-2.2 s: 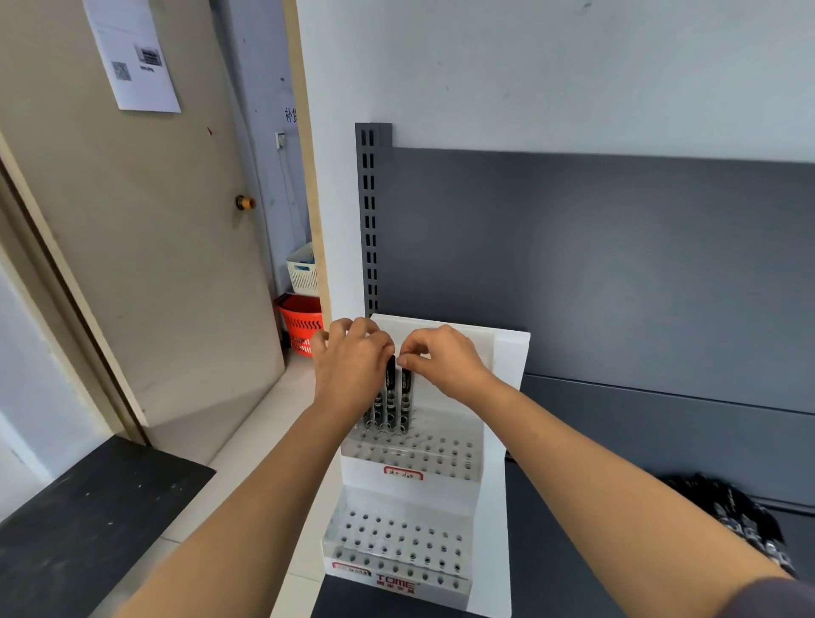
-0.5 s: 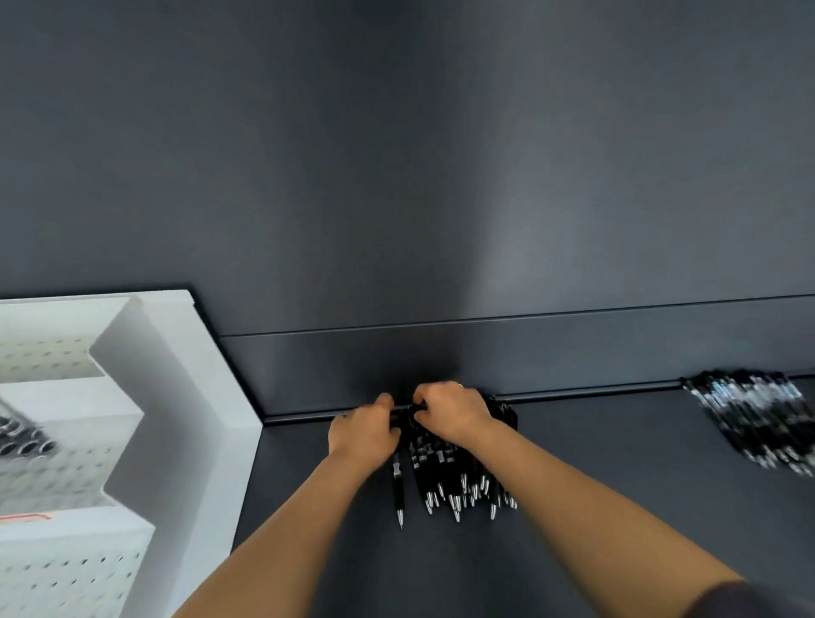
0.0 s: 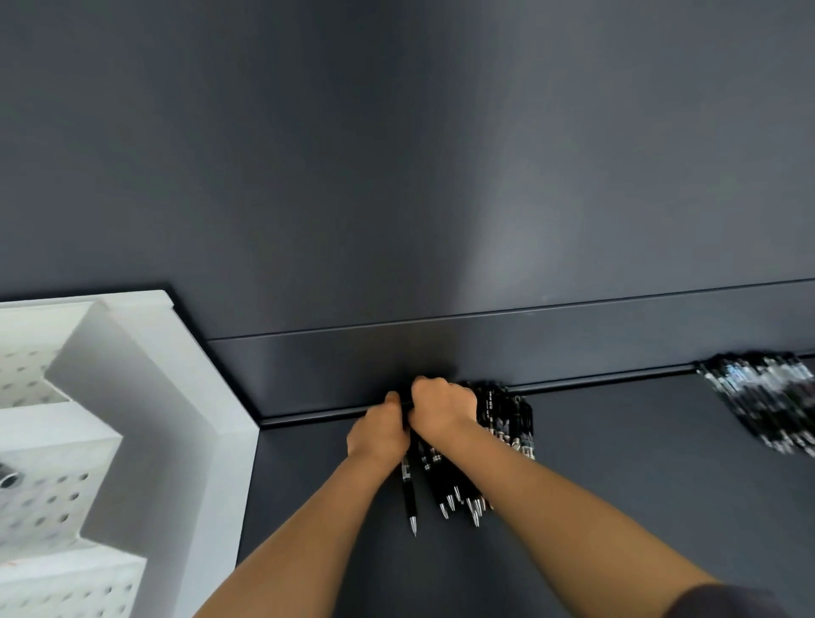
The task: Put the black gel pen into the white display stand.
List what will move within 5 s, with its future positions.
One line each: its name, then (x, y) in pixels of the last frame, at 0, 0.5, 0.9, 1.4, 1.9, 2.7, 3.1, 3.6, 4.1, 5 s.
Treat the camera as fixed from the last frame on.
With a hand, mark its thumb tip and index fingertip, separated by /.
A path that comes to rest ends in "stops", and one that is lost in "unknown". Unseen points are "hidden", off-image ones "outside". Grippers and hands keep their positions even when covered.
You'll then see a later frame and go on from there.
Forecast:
black gel pen: (407, 482) (398, 419) (309, 408) outside outside outside outside outside outside hidden
black gel pen: hidden (419, 412) (333, 422) outside outside outside outside outside outside hidden
left hand: (401, 417)/(396, 408) (384, 382)/(390, 377) (287, 372)/(282, 354) outside outside outside outside outside (286, 354)/(293, 344) (411, 430)/(401, 401)
right hand: (420, 403)/(419, 395) (419, 353)/(417, 371) (317, 347)/(316, 360) outside outside outside outside outside (321, 362)/(318, 348) (431, 408)/(448, 390)

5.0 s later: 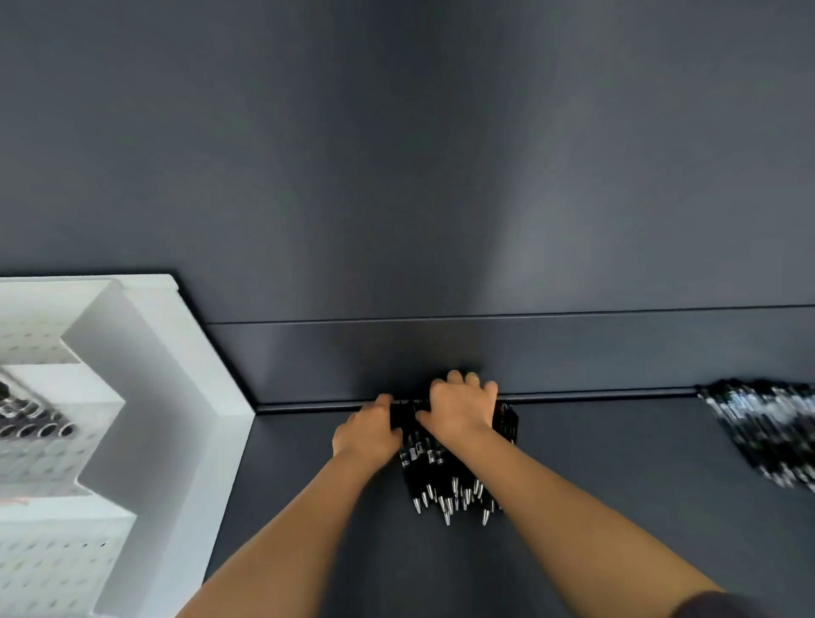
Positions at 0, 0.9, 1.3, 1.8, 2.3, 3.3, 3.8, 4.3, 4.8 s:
black gel pen: hidden (380, 455) (364, 451) (197, 406) outside (8, 391) (3, 410) hidden hidden
black gel pen: hidden (420, 422) (428, 424) (205, 396) outside outside (42, 403) hidden hidden
left hand: (396, 428)/(391, 400) (384, 402)/(386, 386) (364, 404)/(367, 388) (181, 339)/(184, 331) outside outside outside (36, 295)/(62, 287) (395, 363)/(401, 361)
right hand: (418, 409)/(437, 393) (418, 387)/(417, 372) (406, 376)/(406, 370) (208, 311)/(186, 320) outside outside outside/(31, 334) (109, 313)/(124, 306) (421, 375)/(414, 376)

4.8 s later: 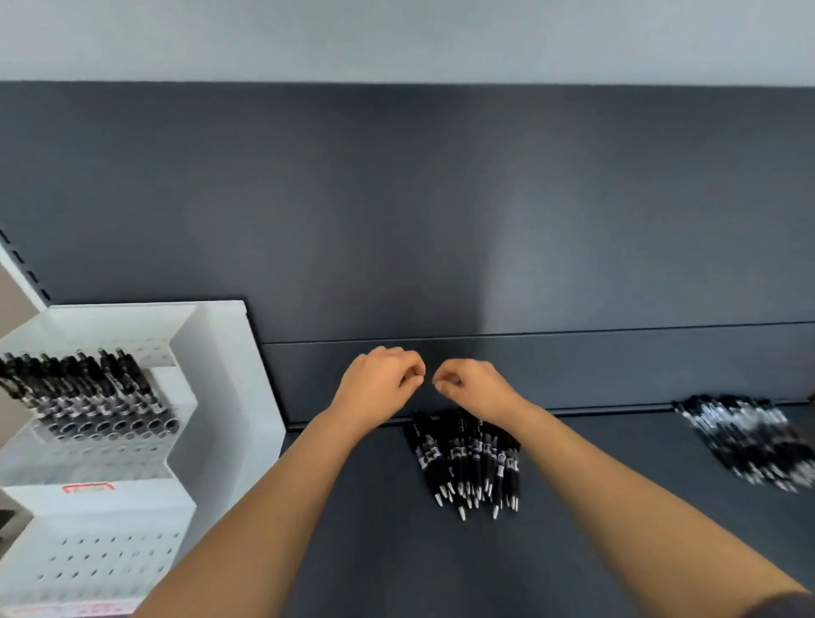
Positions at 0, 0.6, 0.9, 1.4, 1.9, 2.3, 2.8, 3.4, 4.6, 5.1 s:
black gel pen: hidden hidden hidden (411, 478) (382, 426) (252, 395) (97, 374) (116, 388) hidden hidden
black gel pen: hidden hidden hidden (453, 437) (407, 412) (288, 386) (161, 370) (164, 392) hidden hidden
left hand: (419, 369)/(423, 369) (410, 435)/(409, 425) (409, 434)/(400, 415) (413, 432)/(407, 416) (376, 387)/(379, 375) (237, 356)/(236, 344) (84, 331)/(58, 316) (127, 352)/(104, 343) (194, 322)/(185, 329) (435, 364)/(431, 361)
right hand: (438, 384)/(432, 386) (444, 422)/(454, 405) (445, 423)/(449, 414) (447, 391)/(451, 400) (414, 355)/(410, 368) (297, 321)/(290, 334) (168, 310)/(159, 322) (144, 343)/(155, 347) (255, 325)/(250, 326) (459, 379)/(451, 376)

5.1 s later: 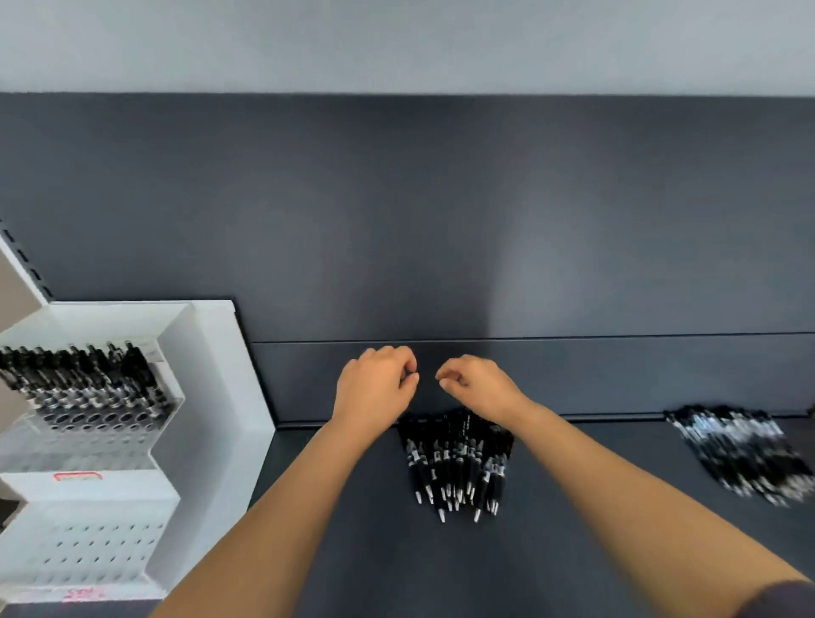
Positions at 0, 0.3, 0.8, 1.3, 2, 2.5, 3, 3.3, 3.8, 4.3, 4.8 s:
black gel pen: hidden hidden hidden (412, 471) (382, 384) (213, 413) (14, 381) (25, 373) (50, 368) (94, 390) (100, 403)
black gel pen: hidden hidden hidden (466, 445) (406, 416) (244, 405) (55, 381) (71, 374) (106, 392) (106, 401) (106, 401)
left hand: (415, 366)/(412, 364) (436, 413)/(434, 410) (416, 433)/(408, 428) (417, 439)/(413, 405) (382, 383)/(387, 374) (207, 364)/(208, 312) (12, 340)/outside (33, 336)/outside (63, 343)/(27, 304) (98, 364)/(97, 337) (96, 375)/(104, 351)
right hand: (442, 382)/(436, 379) (482, 415)/(477, 422) (453, 424)/(468, 414) (461, 411)/(466, 411) (414, 361)/(402, 371) (261, 331)/(249, 343) (60, 318)/(59, 329) (60, 317)/(72, 324) (87, 349)/(114, 350) (111, 345)/(116, 345) (104, 351)/(111, 350)

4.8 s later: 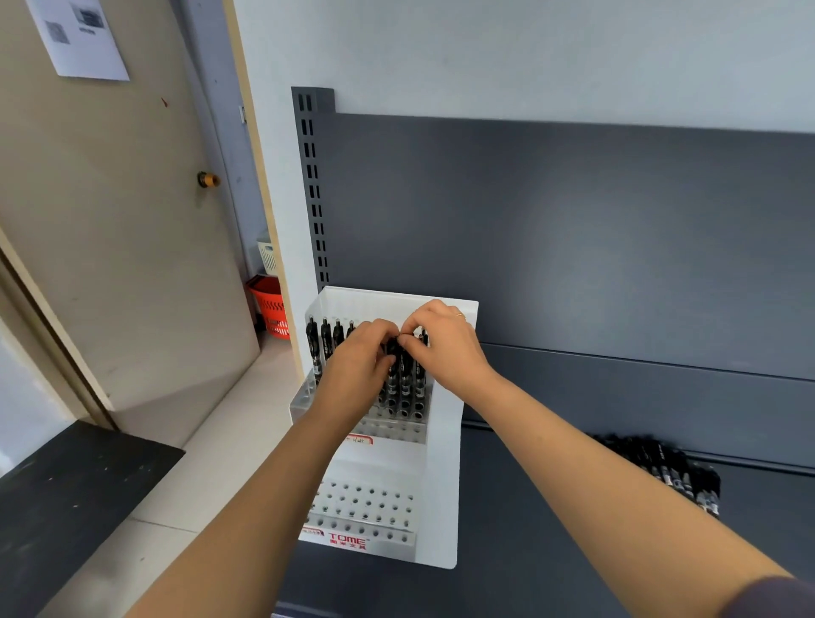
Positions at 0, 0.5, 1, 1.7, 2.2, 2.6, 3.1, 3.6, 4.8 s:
black gel pen: hidden hidden hidden hidden (584, 502) (593, 447) (552, 392) (394, 353) (365, 366)
black gel pen: hidden hidden hidden hidden (643, 457) (648, 442) (589, 407) (430, 362) (381, 368)
left hand: (390, 353)/(398, 333) (517, 343)/(522, 324) (642, 425)/(641, 409) (603, 465)/(584, 441) (597, 462)/(590, 435) (608, 426)/(603, 403) (555, 363)/(563, 359) (386, 310)/(389, 299) (370, 338)/(360, 327)
right hand: (400, 333)/(399, 333) (538, 347)/(532, 339) (663, 437)/(651, 434) (609, 454)/(617, 442) (629, 435)/(639, 433) (642, 401)/(640, 404) (587, 347)/(580, 362) (429, 308)/(429, 316) (379, 330)/(377, 326)

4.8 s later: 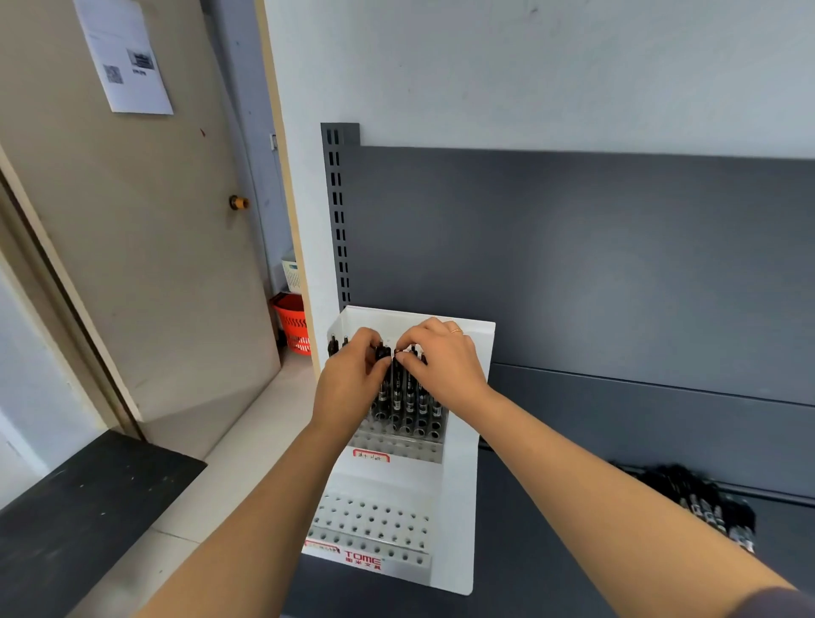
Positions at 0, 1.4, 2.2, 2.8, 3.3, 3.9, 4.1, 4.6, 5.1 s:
black gel pen: hidden hidden (605, 521) (589, 449) (517, 403) (356, 375) (343, 361) (343, 358) (348, 379)
black gel pen: hidden hidden (651, 534) (629, 492) (542, 435) (391, 388) (377, 375) (367, 381) (367, 385)
left hand: (389, 356)/(379, 346) (631, 431)/(631, 426) (613, 494)/(597, 485) (590, 462)/(592, 431) (529, 390)/(528, 382) (365, 343)/(365, 313) (343, 333)/(339, 309) (342, 332)/(339, 305) (352, 360)/(357, 342)
right hand: (398, 349)/(396, 345) (664, 461)/(648, 462) (627, 492)/(632, 477) (617, 458)/(603, 438) (536, 379)/(532, 401) (397, 332)/(397, 344) (375, 326)/(373, 337) (354, 339)/(361, 341) (363, 341)/(368, 342)

